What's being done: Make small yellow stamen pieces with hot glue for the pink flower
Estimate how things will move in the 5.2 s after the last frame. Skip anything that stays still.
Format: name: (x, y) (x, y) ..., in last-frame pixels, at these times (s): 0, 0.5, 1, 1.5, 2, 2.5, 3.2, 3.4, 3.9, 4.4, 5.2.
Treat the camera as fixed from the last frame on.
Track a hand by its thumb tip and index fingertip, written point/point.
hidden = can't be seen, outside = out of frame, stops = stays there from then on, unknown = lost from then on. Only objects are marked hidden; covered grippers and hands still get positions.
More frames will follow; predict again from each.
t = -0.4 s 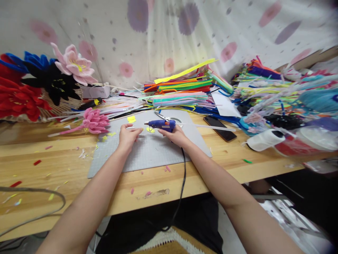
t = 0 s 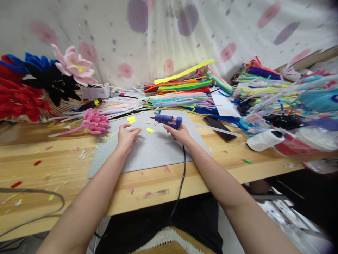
blue hot glue gun: (170, 121) (195, 115) (191, 118) stops
short white stem piece: hidden hidden hidden hidden (144, 129) (132, 128) (131, 128) (131, 128) (131, 128) (131, 128) hidden
left hand: (142, 129)/(131, 125) (141, 129)/(131, 125) (140, 126)/(134, 124) (145, 129)/(139, 125) (147, 129)/(143, 125) (132, 125)/(120, 121) (130, 132)/(121, 121) (130, 132)/(125, 121) (126, 128)/(122, 119) (123, 125)/(118, 119) (130, 125)/(130, 115)
right hand: (164, 125)/(167, 130) (188, 117)/(191, 120) (188, 125)/(196, 123) (145, 135)/(147, 127) (146, 134)/(150, 127) (155, 125)/(159, 121) (156, 126)/(159, 124) stops

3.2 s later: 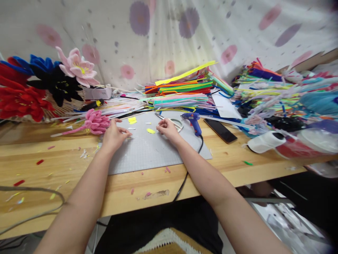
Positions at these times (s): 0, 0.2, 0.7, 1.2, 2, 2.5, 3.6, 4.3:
short white stem piece: (132, 128) (132, 128) (132, 128) (132, 128) hidden hidden (139, 126) (139, 128)
left hand: (131, 133)/(122, 121) (131, 133)/(126, 121) (127, 129)/(123, 120) (124, 125)/(119, 120) (131, 126)/(131, 116) (130, 124)/(130, 116) (143, 135)/(142, 128) (142, 136)/(142, 129)

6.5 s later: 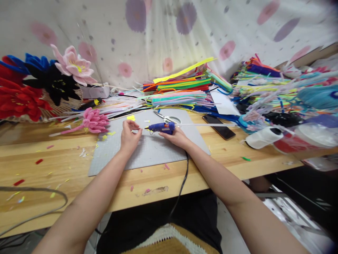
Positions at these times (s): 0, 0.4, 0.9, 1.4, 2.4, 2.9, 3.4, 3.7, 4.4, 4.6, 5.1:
blue hot glue gun: (163, 128) (162, 128) (162, 128) (162, 127) (189, 114) (189, 116) stops
right hand: (159, 133)/(159, 129) (159, 133)/(158, 129) (159, 134)/(158, 128) (159, 133)/(158, 128) (184, 117)/(189, 118) (187, 130)/(196, 127) (155, 128)/(156, 128) (153, 131)/(154, 130) (146, 130)/(147, 127) stops

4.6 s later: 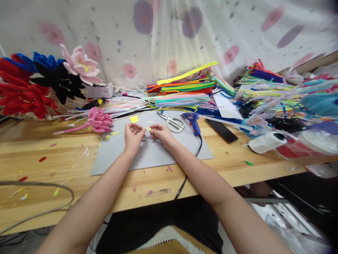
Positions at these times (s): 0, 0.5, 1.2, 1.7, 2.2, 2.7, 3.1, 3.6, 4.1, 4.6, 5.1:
left hand: (146, 129)/(135, 126) (147, 129)/(136, 126) (146, 130)/(135, 126) (146, 130)/(135, 126) (146, 129)/(135, 126) (147, 130)/(136, 126) (146, 130)/(136, 126) (146, 130)/(137, 126) (147, 132)/(142, 126) stops

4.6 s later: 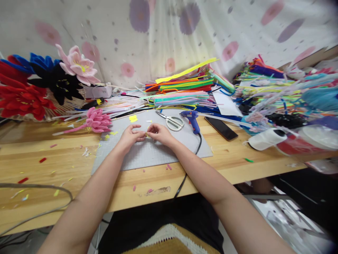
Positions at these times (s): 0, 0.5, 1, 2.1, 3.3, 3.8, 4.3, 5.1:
tiny yellow stamen piece: (147, 135) (148, 132) (148, 130) (148, 129) (149, 128) (148, 129) hidden hidden
left hand: (147, 133)/(141, 127) (146, 131)/(139, 125) (148, 131)/(140, 125) (149, 130)/(138, 124) (146, 126)/(139, 123) (149, 129)/(135, 123) (148, 129)/(137, 124) (146, 128)/(136, 124)
right hand: (147, 134)/(148, 133) (148, 131)/(149, 127) (147, 132)/(150, 127) (150, 128)/(151, 123) (150, 127)/(152, 122) (149, 128)/(151, 122) (144, 134)/(147, 124) (145, 132)/(150, 124)

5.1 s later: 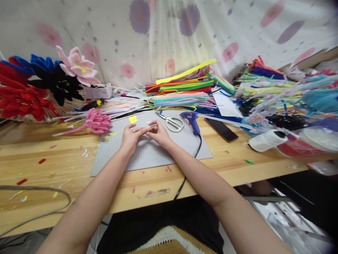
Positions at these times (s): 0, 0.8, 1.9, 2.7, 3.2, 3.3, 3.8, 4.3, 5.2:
blue hot glue gun: (192, 119) (192, 119) (191, 119) (164, 127) stops
right hand: (145, 133)/(150, 126) (146, 131)/(151, 125) (190, 128)/(198, 130) (161, 132)/(165, 136) (160, 133)/(162, 133) stops

